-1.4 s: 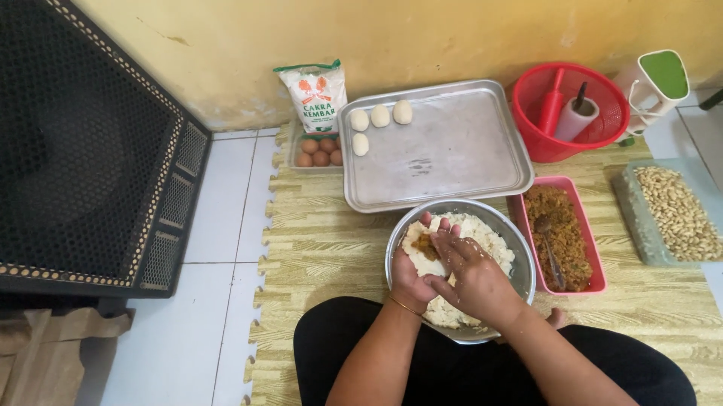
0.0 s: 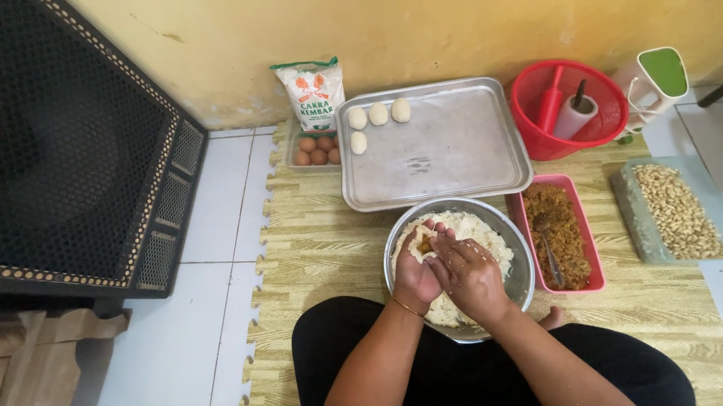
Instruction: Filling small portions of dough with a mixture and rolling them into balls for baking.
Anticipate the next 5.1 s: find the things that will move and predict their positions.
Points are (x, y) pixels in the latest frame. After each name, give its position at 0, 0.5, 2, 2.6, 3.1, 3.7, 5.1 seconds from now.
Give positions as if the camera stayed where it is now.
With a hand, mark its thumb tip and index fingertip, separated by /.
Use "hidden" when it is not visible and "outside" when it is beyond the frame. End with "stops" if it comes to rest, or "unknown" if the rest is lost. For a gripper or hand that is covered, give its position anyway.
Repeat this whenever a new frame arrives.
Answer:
white dough portion with brown filling: (423, 244) (424, 246) (432, 252) (431, 258) (428, 255) hidden (439, 256)
left hand: (416, 229)/(427, 223) (411, 229)/(423, 222) (423, 239)/(436, 222) (426, 230)/(449, 216) (421, 232)/(440, 218) (424, 226)/(437, 240) (410, 228)/(426, 219)
right hand: (427, 256)/(430, 242) (443, 271)/(450, 248) (435, 262)/(443, 234) (434, 259)/(438, 256) (432, 259)/(435, 243) (425, 267)/(427, 254) (451, 243)/(432, 240)

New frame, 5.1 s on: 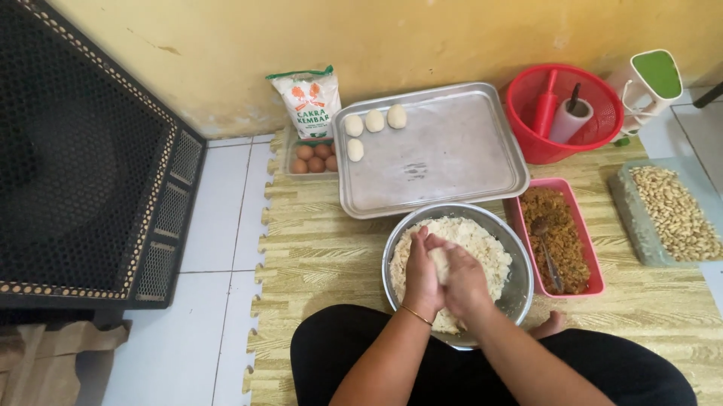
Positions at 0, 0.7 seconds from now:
right hand: (450, 249)/(431, 246) (450, 250)/(446, 224)

